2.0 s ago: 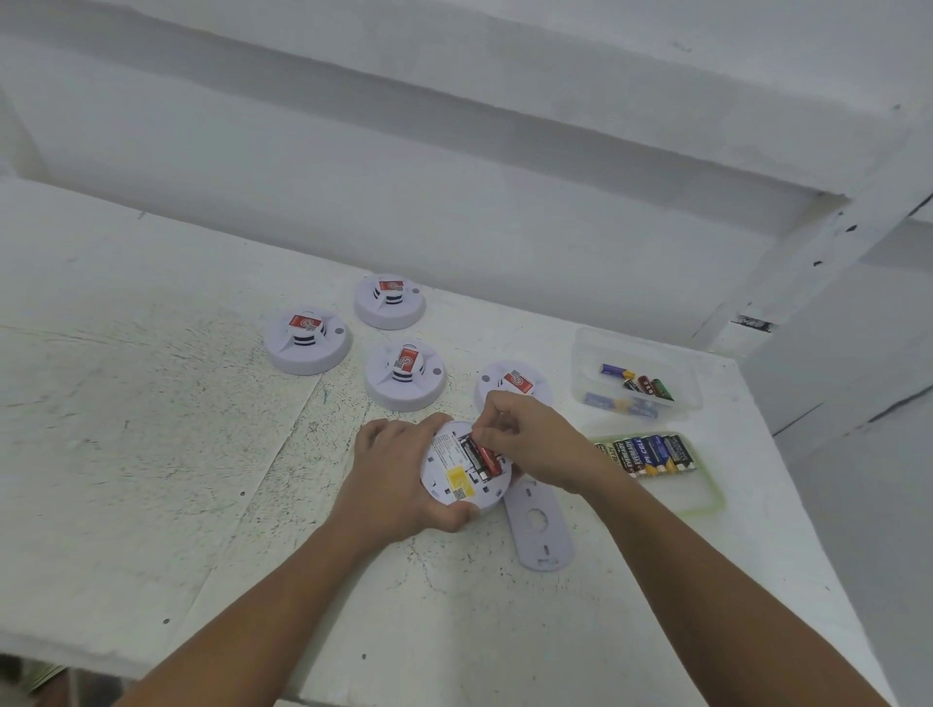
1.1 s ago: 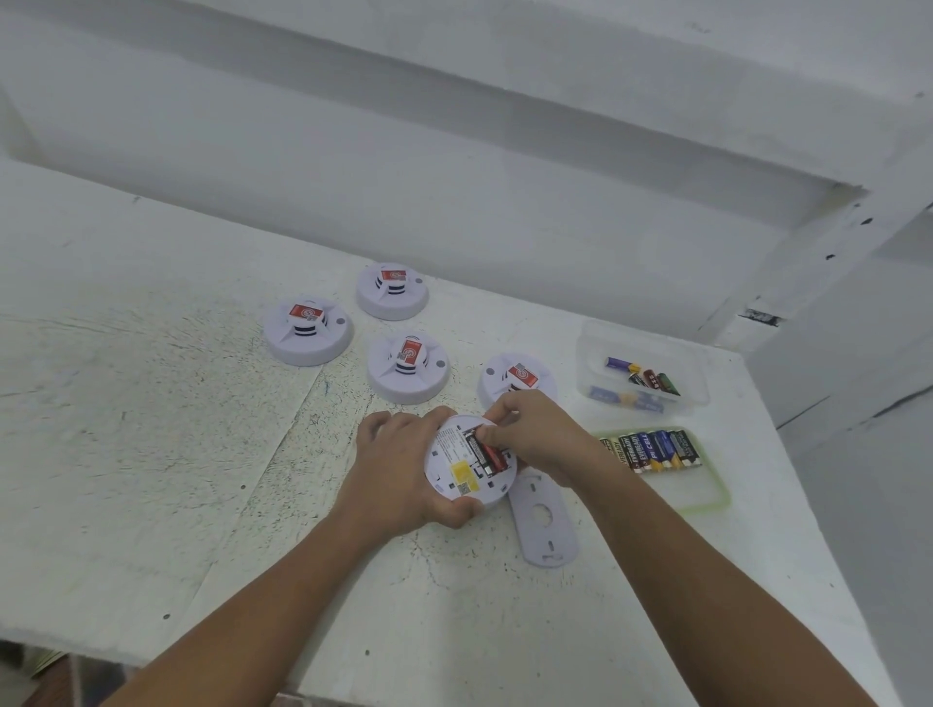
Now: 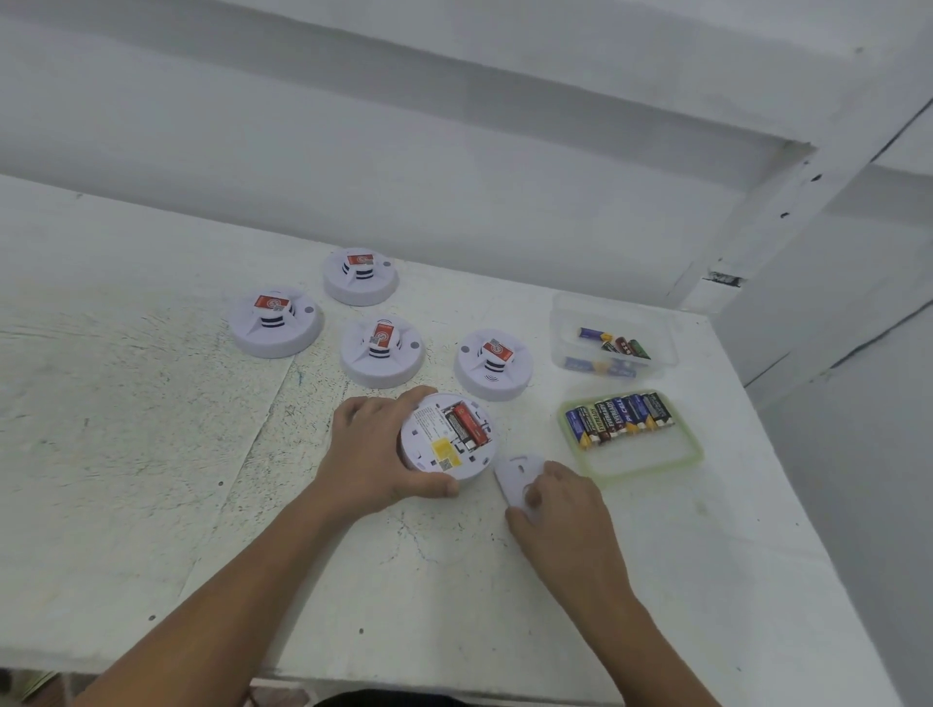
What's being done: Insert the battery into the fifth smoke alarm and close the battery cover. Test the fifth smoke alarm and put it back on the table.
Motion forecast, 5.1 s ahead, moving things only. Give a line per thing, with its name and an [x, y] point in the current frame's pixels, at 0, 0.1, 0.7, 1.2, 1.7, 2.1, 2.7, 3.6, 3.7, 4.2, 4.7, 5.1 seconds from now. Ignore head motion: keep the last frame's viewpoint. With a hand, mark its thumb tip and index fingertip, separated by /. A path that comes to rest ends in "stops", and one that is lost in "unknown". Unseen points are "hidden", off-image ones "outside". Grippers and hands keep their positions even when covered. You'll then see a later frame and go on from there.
white round smoke alarm: [449, 437] [449, 439] [444, 442] [442, 440] [442, 440] [446, 440] [445, 437] [443, 440] [443, 436] [443, 443] [476, 400] [488, 424]
white oblong cover plate: [523, 483] [526, 488] [465, 433] [447, 435] [446, 433] [450, 431] [447, 432] [444, 435] [443, 431] [445, 433] hidden hidden
left hand: [463, 487]/[440, 383] [464, 497]/[439, 384] [460, 506]/[431, 403] [457, 507]/[434, 407] [459, 505]/[433, 400] [459, 505]/[433, 400] [463, 503]/[443, 396] [462, 493]/[448, 395] [459, 502]/[449, 399] [463, 477]/[441, 409] [441, 388]/[458, 397] [455, 411]/[463, 410]
right hand: [512, 505]/[532, 515] [524, 518]/[540, 525] [482, 464]/[473, 450] [468, 449]/[461, 450] [474, 447]/[457, 447] [476, 448]/[464, 444] [453, 453]/[447, 440] [447, 449]/[419, 409] [449, 451]/[423, 407] [462, 482]/[456, 431] [513, 387]/[504, 366] [521, 416]/[511, 394]

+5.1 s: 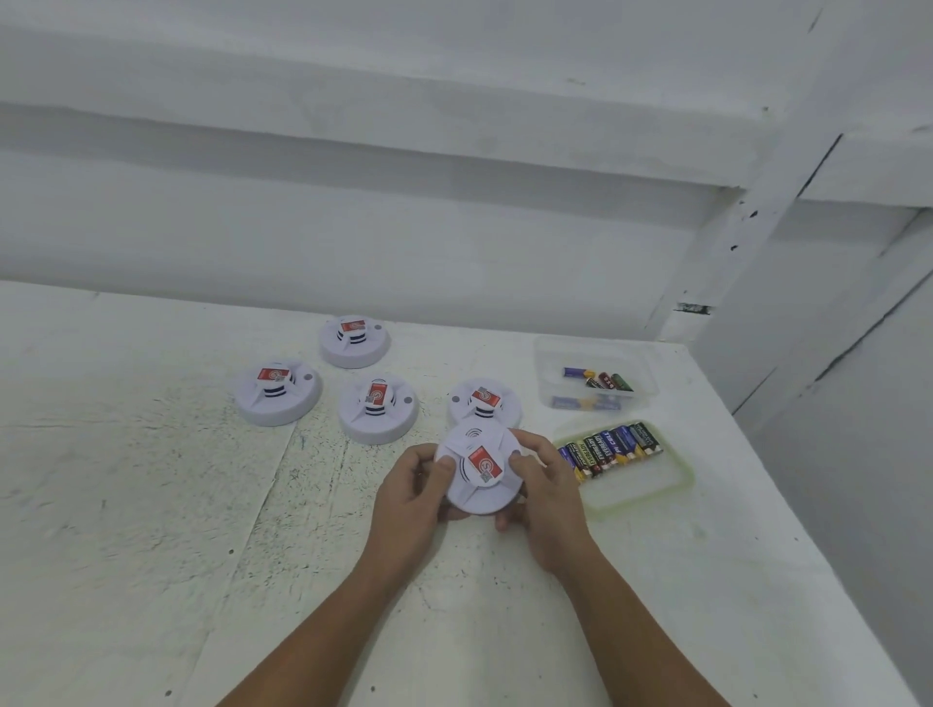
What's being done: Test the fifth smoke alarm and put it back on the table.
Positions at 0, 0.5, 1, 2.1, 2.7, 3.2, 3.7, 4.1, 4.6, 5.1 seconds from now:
white round smoke alarm: [480, 466] [485, 476] [484, 476] [483, 476] [483, 476] [484, 477] [483, 477] [482, 477] [484, 478] [456, 404]
left hand: [447, 457]/[455, 456] [451, 465]/[461, 454] [453, 467]/[461, 454] [452, 469]/[457, 450] [453, 468]/[458, 449] [452, 469]/[458, 449] [453, 468]/[458, 449] [453, 469]/[459, 449] [457, 466]/[463, 443] [425, 390]/[416, 372]
right hand: [510, 456]/[499, 436] [516, 464]/[506, 447] [516, 468]/[503, 449] [513, 473]/[503, 445] [515, 475]/[501, 446] [514, 473]/[501, 445] [513, 474]/[502, 446] [513, 474]/[503, 446] [514, 477]/[505, 448] [486, 408]/[487, 381]

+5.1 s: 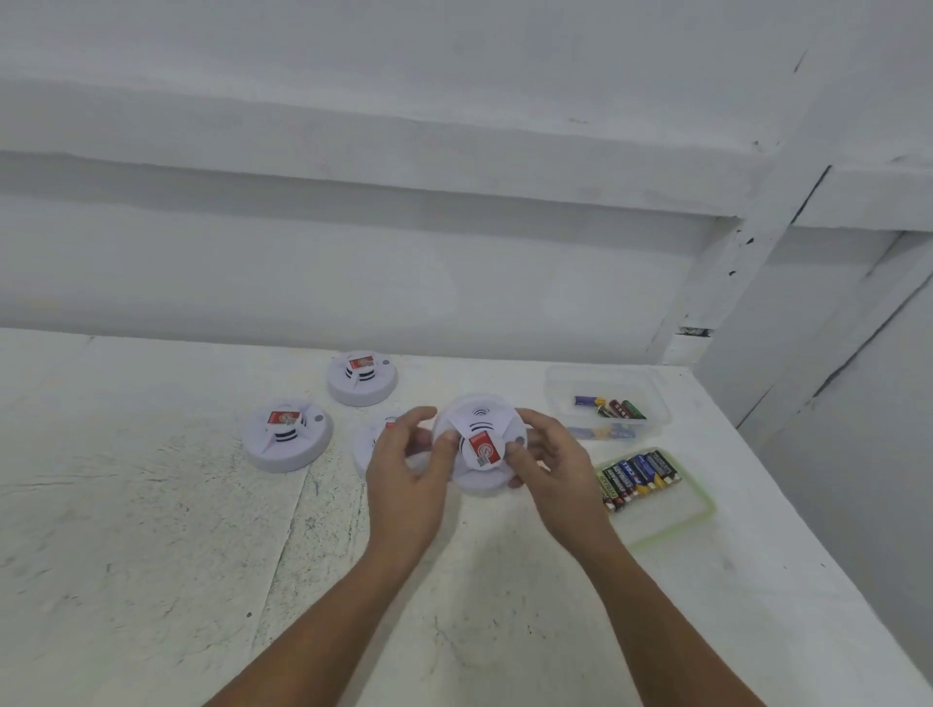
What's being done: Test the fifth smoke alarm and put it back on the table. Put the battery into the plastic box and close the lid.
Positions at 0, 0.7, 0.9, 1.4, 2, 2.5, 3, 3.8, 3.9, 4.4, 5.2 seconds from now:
white round smoke alarm: [480, 440] [460, 365] [459, 372] [469, 372] stops
green-rimmed plastic lid: [652, 497] [652, 497] [652, 497] [652, 497] [639, 489] [654, 501] [634, 396] [608, 349] [611, 348] [614, 362] [607, 386]
bunch of AA batteries: [636, 477] [636, 477] [636, 477] [636, 477] [640, 469] [654, 480] [638, 376] [606, 361] [608, 360] [603, 399] [603, 399]
left hand: [447, 427]/[437, 409] [437, 367]/[429, 359] [436, 371]/[426, 363] [458, 349]/[454, 335] [589, 477]/[570, 494] [586, 495]/[589, 504] [572, 378]/[569, 385] [550, 336]/[558, 334] [552, 335]/[561, 337] [552, 355]/[571, 350] [570, 382]/[552, 363]
right hand: [509, 442]/[509, 415] [480, 368]/[490, 372] [479, 369]/[493, 371] [500, 347]/[496, 338] [710, 428]/[699, 429] [722, 461]/[714, 465] [715, 371]/[711, 371] [674, 342]/[662, 332] [676, 337]/[667, 334] [687, 364]/[684, 354] [666, 392]/[663, 374]

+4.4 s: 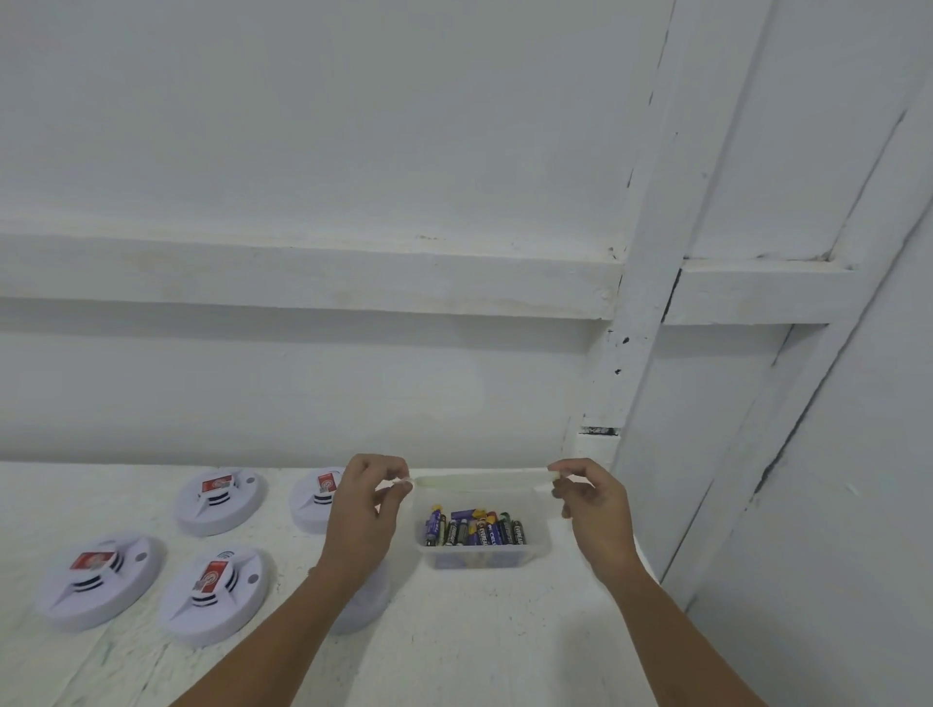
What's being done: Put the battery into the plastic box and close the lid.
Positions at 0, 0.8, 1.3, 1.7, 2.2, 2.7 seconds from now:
green-rimmed plastic lid: [480, 483] [479, 510] stops
left hand: [400, 480]/[412, 477] [425, 510]/[412, 486] [428, 517]/[409, 494] [426, 511]/[411, 506] [422, 515]/[417, 518] [458, 561]/[454, 510]
right hand: [561, 483]/[550, 473] [541, 516]/[532, 496] [524, 501]/[534, 486] [519, 500]/[538, 499] [522, 502]/[534, 508] [508, 481]/[507, 473]

